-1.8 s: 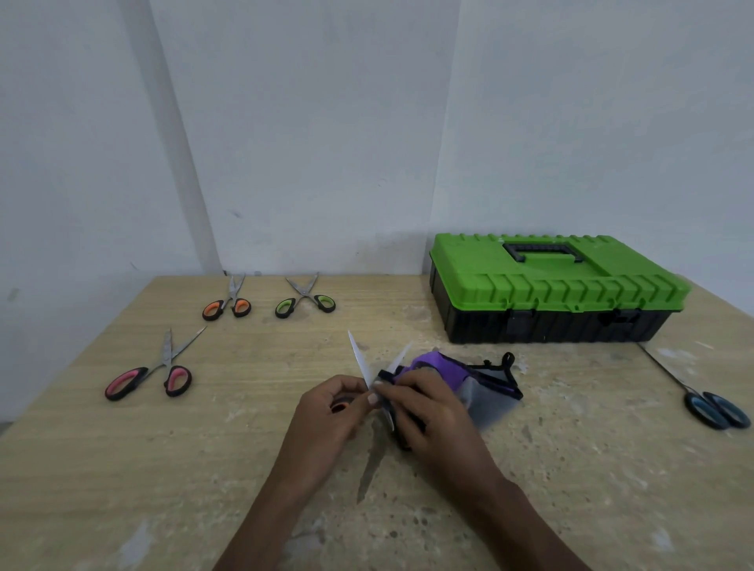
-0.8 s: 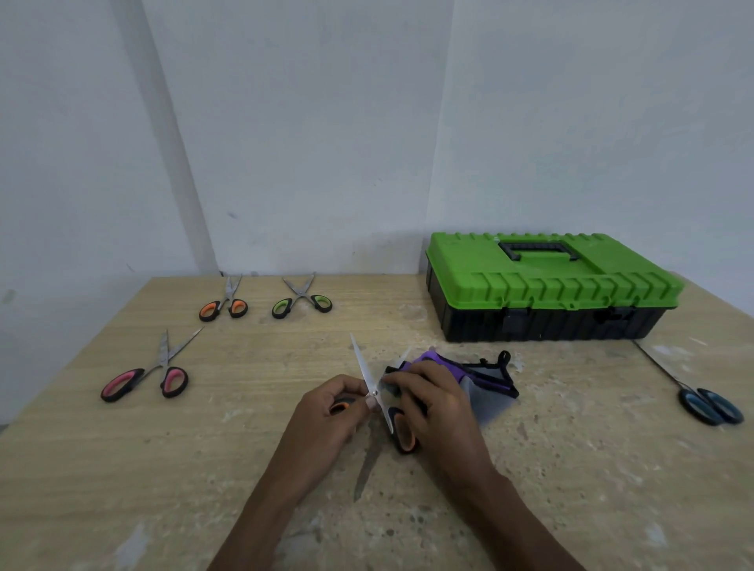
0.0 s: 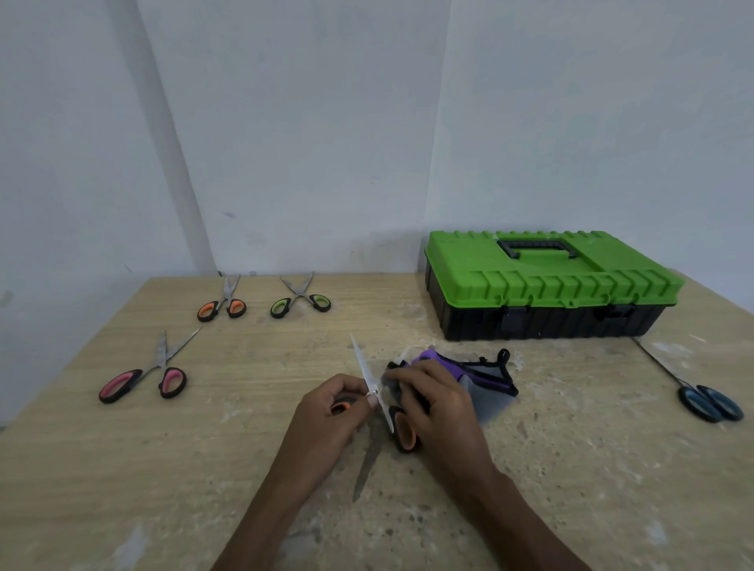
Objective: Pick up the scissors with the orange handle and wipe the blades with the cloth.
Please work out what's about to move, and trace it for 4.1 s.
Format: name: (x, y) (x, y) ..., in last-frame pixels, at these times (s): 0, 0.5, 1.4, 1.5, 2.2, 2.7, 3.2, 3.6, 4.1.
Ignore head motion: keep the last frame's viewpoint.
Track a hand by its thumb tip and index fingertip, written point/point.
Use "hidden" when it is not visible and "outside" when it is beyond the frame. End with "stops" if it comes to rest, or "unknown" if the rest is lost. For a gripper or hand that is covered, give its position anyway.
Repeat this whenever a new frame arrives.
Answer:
large orange-handled scissors: (375, 391) (371, 393) (375, 392) (375, 392) (379, 392) (361, 392) (375, 392) (354, 402) (380, 395)
gray and purple cloth: (465, 380) (461, 379) (441, 388) (454, 382) (441, 382) (443, 377) (458, 378) (444, 377) (454, 380)
right hand: (403, 384)/(388, 376) (396, 393)/(381, 379) (454, 361)/(442, 341) (431, 370)/(419, 346) (456, 349)/(445, 332) (369, 377)/(354, 370) (363, 341)/(357, 336) (373, 391)/(358, 376) (367, 381)/(368, 370)

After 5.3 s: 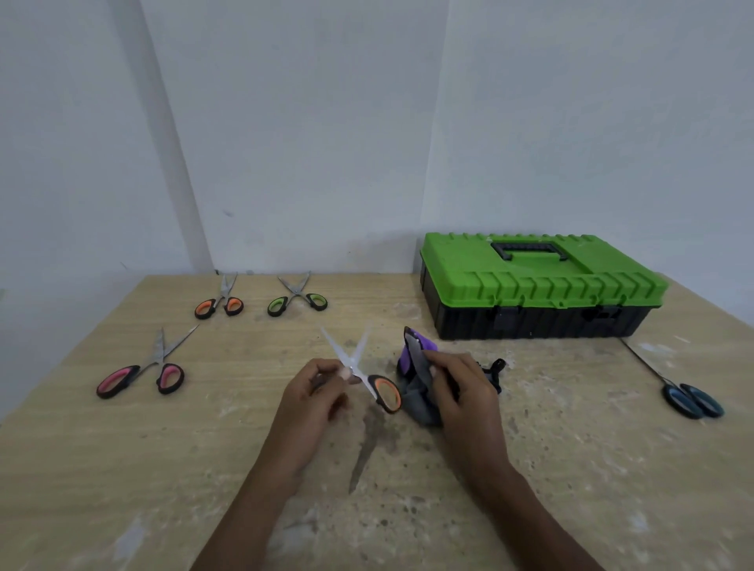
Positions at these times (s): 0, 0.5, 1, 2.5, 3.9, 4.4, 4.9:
large orange-handled scissors: (353, 367) (382, 390) (367, 381) (383, 355) (383, 358) (606, 402) (634, 383)
gray and purple cloth: (426, 378) (433, 372) (427, 382) (446, 385) stops
left hand: (344, 371)/(354, 379) (372, 396)/(382, 365) (372, 391)/(372, 374) (332, 357)/(336, 337) (366, 375)/(381, 371) (395, 401)/(404, 376) (395, 418)/(406, 385)
right hand: (439, 372)/(425, 356) (417, 383)/(404, 369) (432, 373)/(419, 354) (406, 376)/(394, 371) (378, 391)/(393, 351) (599, 426)/(611, 407) (631, 396)/(631, 388)

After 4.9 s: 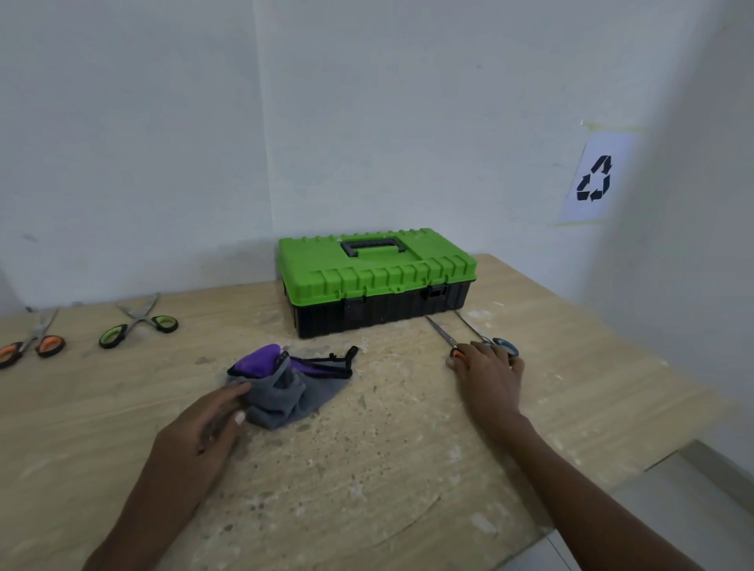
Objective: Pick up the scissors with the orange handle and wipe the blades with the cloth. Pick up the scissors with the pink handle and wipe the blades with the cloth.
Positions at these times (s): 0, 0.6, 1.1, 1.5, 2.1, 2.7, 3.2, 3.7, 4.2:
large orange-handled scissors: (452, 344) (432, 337) stops
pink-handled scissors: outside outside outside outside (51, 438) (110, 419) (163, 383) (206, 381) (202, 391)
gray and purple cloth: (286, 384) (286, 384) (286, 384) (286, 384) (286, 384) (293, 371) (280, 376) (255, 379) (264, 372)
left hand: (242, 422)/(250, 388) (237, 418)/(246, 388) (153, 423)/(174, 397) outside (35, 480)/(31, 486) (101, 437)/(96, 450) (158, 409)/(144, 395) (198, 410)/(177, 386) (197, 401)/(198, 389)
right hand: (454, 355)/(456, 349) (427, 360)/(429, 342) (209, 401)/(203, 387) (192, 409)/(191, 401) (227, 404)/(221, 386) (265, 389)/(251, 366) (273, 378)/(253, 362) (282, 359)/(272, 340) (242, 383)/(227, 356)

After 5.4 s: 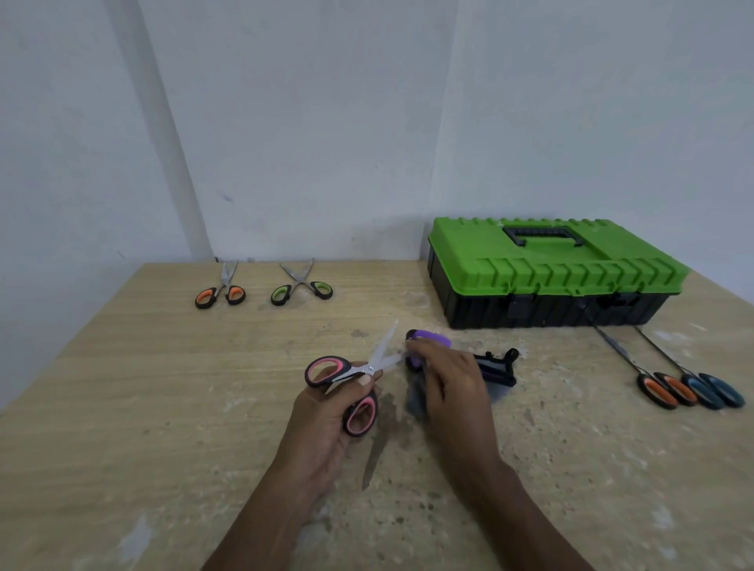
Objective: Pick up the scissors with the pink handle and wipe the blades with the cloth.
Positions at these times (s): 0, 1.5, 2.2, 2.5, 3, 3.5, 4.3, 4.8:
pink-handled scissors: (365, 371) (362, 370) (351, 361) (348, 365) (365, 369) (346, 364) (360, 377) (317, 362)
gray and purple cloth: (459, 367) (435, 373) (443, 371) (424, 376) (423, 381) (425, 383) (446, 381) (431, 388)
left hand: (369, 382)/(373, 369) (358, 367)/(368, 369) (344, 355)/(354, 359) (339, 357)/(355, 366) (356, 364)/(362, 365) (338, 357)/(348, 367) (358, 365)/(356, 372) (312, 353)/(316, 358)
right hand: (433, 373)/(411, 346) (445, 357)/(433, 330) (470, 348)/(462, 326) (413, 363)/(400, 352) (407, 372)/(390, 360) (432, 367)/(412, 367) (374, 396)/(368, 399) (423, 376)/(424, 381)

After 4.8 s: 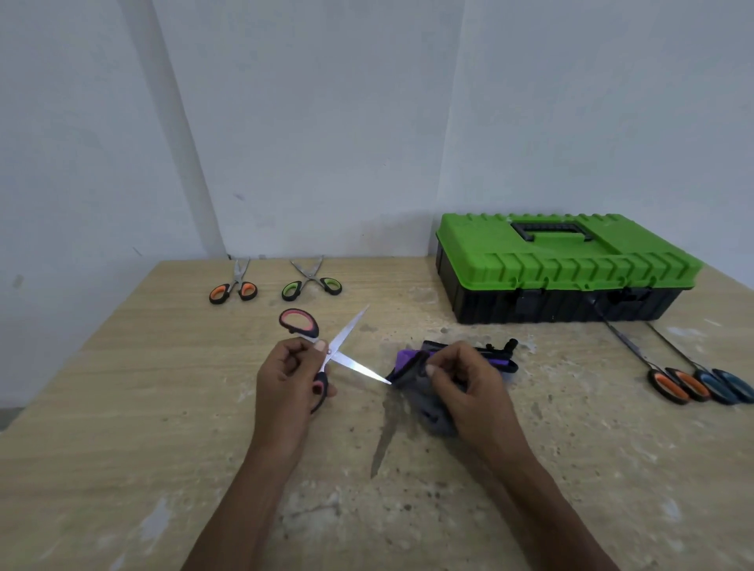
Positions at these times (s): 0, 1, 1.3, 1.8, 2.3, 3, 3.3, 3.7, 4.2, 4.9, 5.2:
pink-handled scissors: (326, 354) (365, 366) (367, 372) (367, 368) (362, 354) (396, 378) (399, 379) (400, 379) (396, 382) (385, 385) (382, 379)
gray and purple cloth: (438, 379) (436, 368) (457, 371) (462, 370) (457, 368) (442, 379) (436, 382) (437, 381) (444, 375) (450, 368) (430, 373)
left hand: (322, 346)/(326, 350) (359, 355)/(356, 366) (367, 361)/(361, 377) (369, 360)/(365, 374) (360, 351)/(365, 352) (393, 387)/(393, 388) (392, 386)/(394, 388) (391, 388)/(398, 384) (394, 389)/(390, 373) (381, 385)/(387, 371) (378, 379)/(383, 367)
right hand: (430, 369)/(432, 373) (425, 355)/(416, 342) (417, 360)/(406, 346) (395, 372)/(384, 352) (423, 354)/(414, 332) (425, 359)/(431, 341) (432, 354)/(432, 343) (439, 348)/(429, 345) (466, 338)/(459, 336) (429, 360)/(419, 337) (444, 353)/(432, 332)

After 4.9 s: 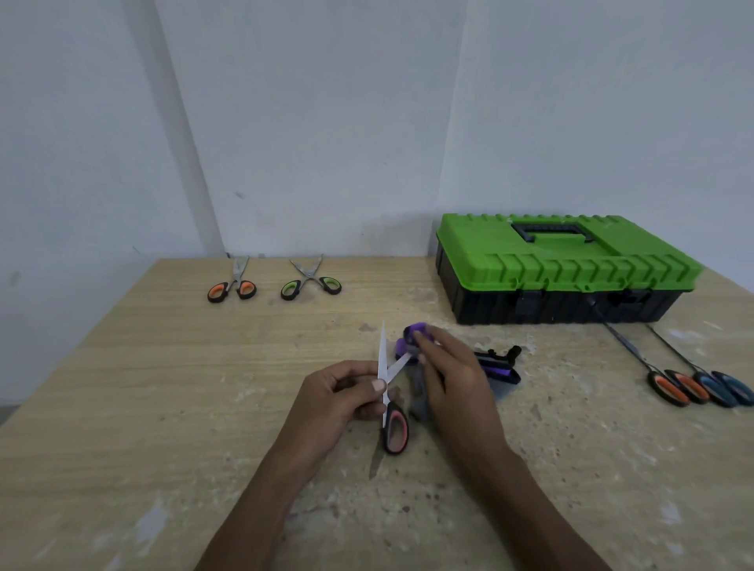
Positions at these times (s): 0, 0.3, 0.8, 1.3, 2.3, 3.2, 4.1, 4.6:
gray and purple cloth: (450, 369) (430, 374) (443, 372) (437, 375) (431, 383) (449, 361) (429, 376) (425, 383)
right hand: (429, 360)/(418, 337) (444, 353)/(431, 332) (473, 343)/(462, 323) (456, 350)/(445, 330) (415, 359)/(415, 349) (400, 372)/(396, 350) (424, 346)/(421, 347) (410, 354)/(405, 358)

